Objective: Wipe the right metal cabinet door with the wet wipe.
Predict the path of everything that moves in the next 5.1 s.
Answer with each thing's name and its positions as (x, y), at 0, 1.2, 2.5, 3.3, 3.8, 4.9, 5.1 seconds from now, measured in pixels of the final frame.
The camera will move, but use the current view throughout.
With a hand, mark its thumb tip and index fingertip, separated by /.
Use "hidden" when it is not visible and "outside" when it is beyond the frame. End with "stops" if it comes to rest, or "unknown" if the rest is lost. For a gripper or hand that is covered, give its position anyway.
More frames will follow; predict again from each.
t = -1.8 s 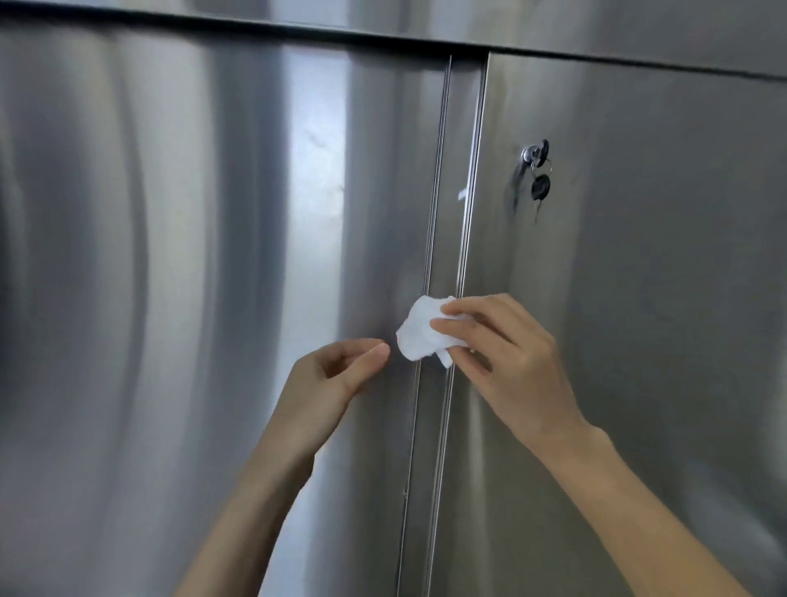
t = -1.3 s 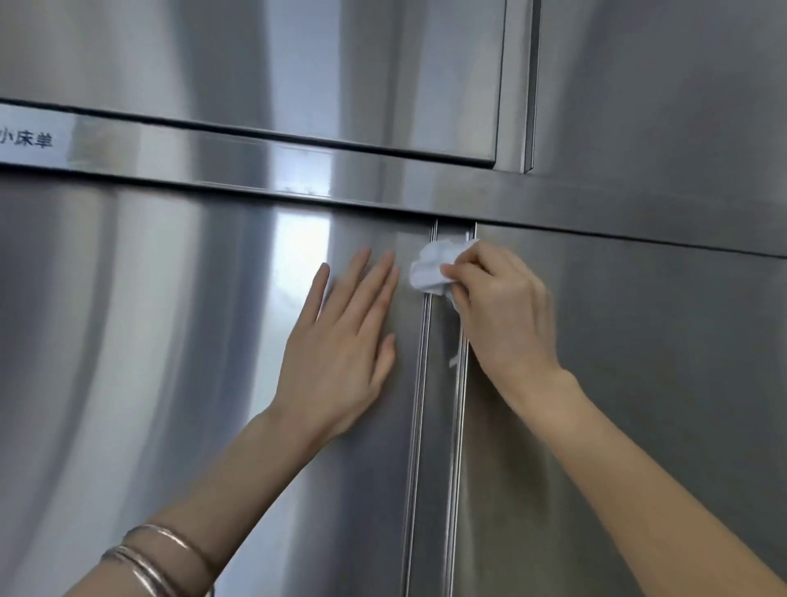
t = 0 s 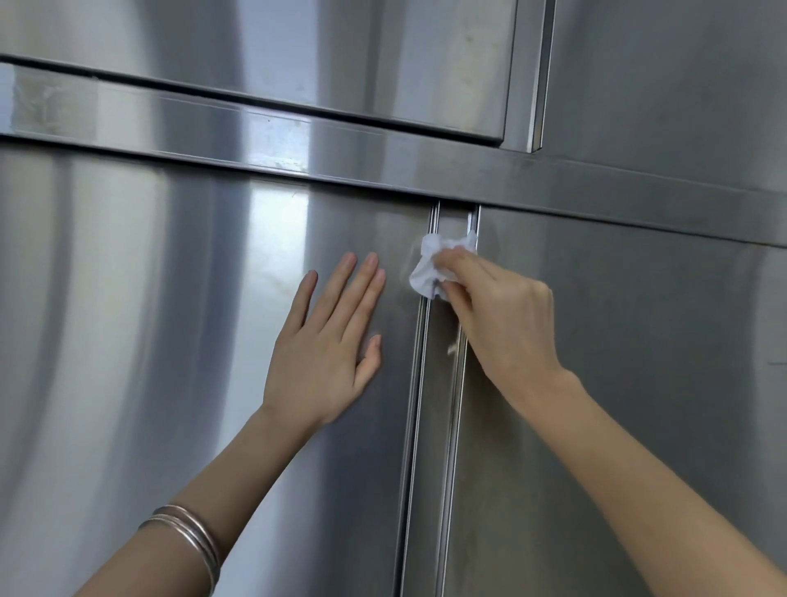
white wet wipe: (437, 265) (447, 225) (420, 565) outside outside outside outside
left hand: (369, 325)/(371, 264) (370, 326)/(373, 268) outside outside outside outside outside
right hand: (451, 281)/(441, 269) (459, 268)/(438, 216) (421, 591)/(406, 589) outside outside outside outside

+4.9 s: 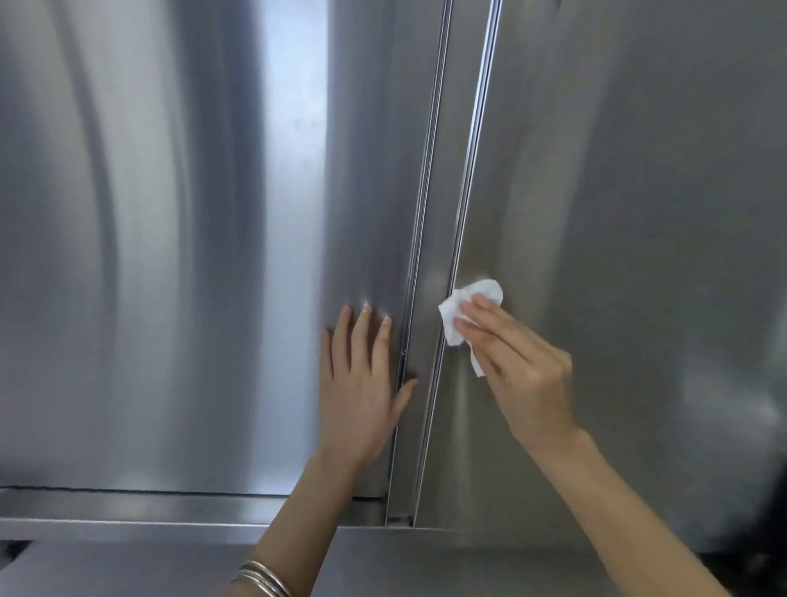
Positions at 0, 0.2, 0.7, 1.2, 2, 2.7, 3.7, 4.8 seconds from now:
white wet wipe: (469, 314) (437, 326) (504, 376) (577, 293) (727, 144) outside outside outside
left hand: (406, 384)/(377, 330) (406, 378)/(375, 326) (396, 388)/(377, 334) (424, 294)/(400, 246) (400, 173)/(405, 95) outside outside outside
right hand: (477, 325)/(470, 314) (451, 340)/(442, 326) (519, 393)/(508, 376) (599, 317)/(583, 300) (751, 184)/(734, 153) outside outside outside

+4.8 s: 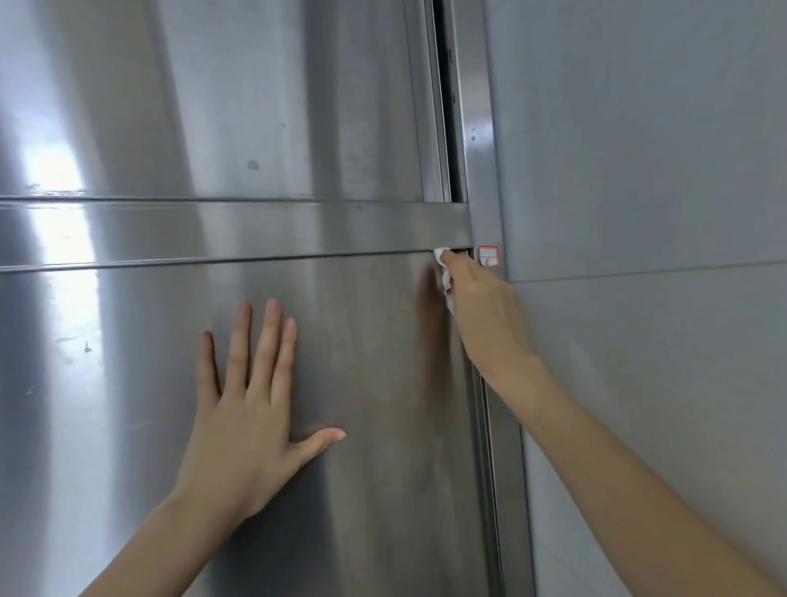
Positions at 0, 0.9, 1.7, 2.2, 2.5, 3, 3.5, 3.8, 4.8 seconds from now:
white wet wipe: (444, 271) (450, 314) (456, 339) (453, 322) (471, 461) (482, 541) outside outside (480, 528)
left hand: (341, 418)/(282, 321) (341, 422)/(284, 322) (392, 492)/(403, 415) (393, 492)/(402, 412) (393, 491)/(402, 414) outside outside outside outside/(404, 581)
right hand: (452, 287)/(441, 253) (459, 323)/(451, 304) (456, 340)/(454, 341) (457, 315)/(455, 323) (468, 470)/(467, 465) (491, 548)/(477, 536) outside/(484, 589) outside (495, 549)/(481, 519)

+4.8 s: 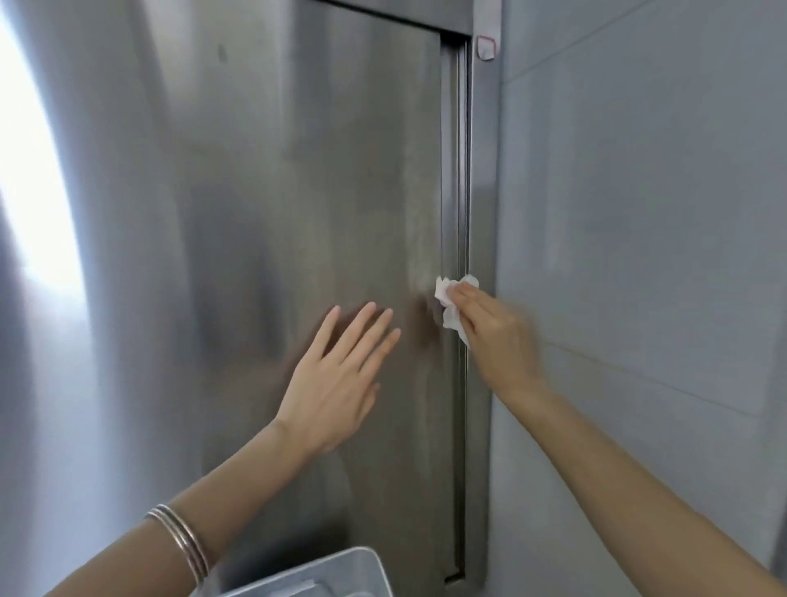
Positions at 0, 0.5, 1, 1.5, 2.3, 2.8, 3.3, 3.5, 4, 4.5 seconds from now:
white wet wipe: (453, 302) (446, 240) (445, 181) (446, 178) (447, 403) (448, 428) (448, 458) (449, 464) (452, 577) (451, 496)
left hand: (372, 390)/(386, 332) (385, 373)/(395, 320) (386, 373)/(397, 319) (384, 373)/(395, 319) (404, 421)/(421, 366) (407, 416)/(424, 364) (409, 416)/(426, 366) (410, 418)/(427, 366) (406, 419)/(423, 364) (346, 456)/(356, 440)
right hand: (463, 320)/(454, 290) (442, 248)/(439, 237) (451, 160)/(446, 177) (451, 156)/(445, 164) (440, 404)/(444, 394) (445, 440)/(444, 423) (446, 480)/(444, 460) (451, 478)/(449, 462) (467, 586)/(451, 564) (470, 501)/(450, 492)

